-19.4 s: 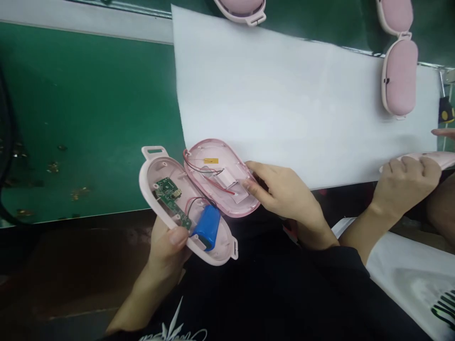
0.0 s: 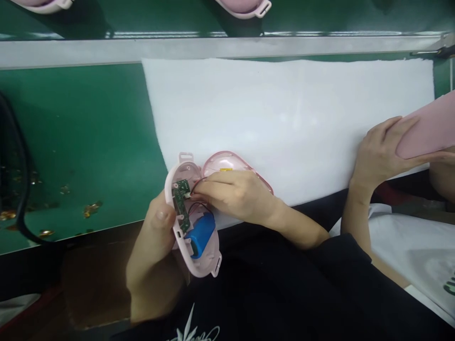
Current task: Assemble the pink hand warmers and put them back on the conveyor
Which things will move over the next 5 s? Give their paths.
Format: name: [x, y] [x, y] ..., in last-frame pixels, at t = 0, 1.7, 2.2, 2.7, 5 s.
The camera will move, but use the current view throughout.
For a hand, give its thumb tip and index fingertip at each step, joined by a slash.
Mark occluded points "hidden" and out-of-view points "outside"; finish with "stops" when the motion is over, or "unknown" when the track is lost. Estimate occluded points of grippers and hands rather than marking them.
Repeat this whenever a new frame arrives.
pink oval hand warmer: [200, 210] [209, 211] [200, 210] [194, 206] [193, 170]
right hand: [193, 195]/[194, 193] [229, 182]/[204, 178] [200, 207]/[186, 182] [187, 219]/[177, 187] [217, 203]/[213, 174]

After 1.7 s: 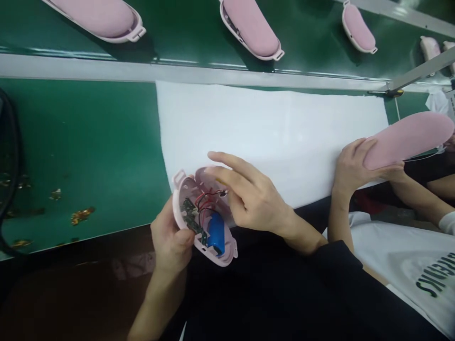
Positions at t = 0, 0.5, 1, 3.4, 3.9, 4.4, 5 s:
pink oval hand warmer: [206, 214] [199, 212] [194, 208] [195, 175] [228, 184] [228, 182] [221, 199]
left hand: [182, 231]/[197, 194] [180, 228]/[188, 184] [182, 233]/[204, 196] unknown
right hand: [227, 186]/[204, 183] [200, 208]/[189, 184] [188, 219]/[181, 188] [215, 205]/[213, 179] [240, 186]/[241, 183] [240, 197]/[240, 182] [243, 203]/[259, 163]

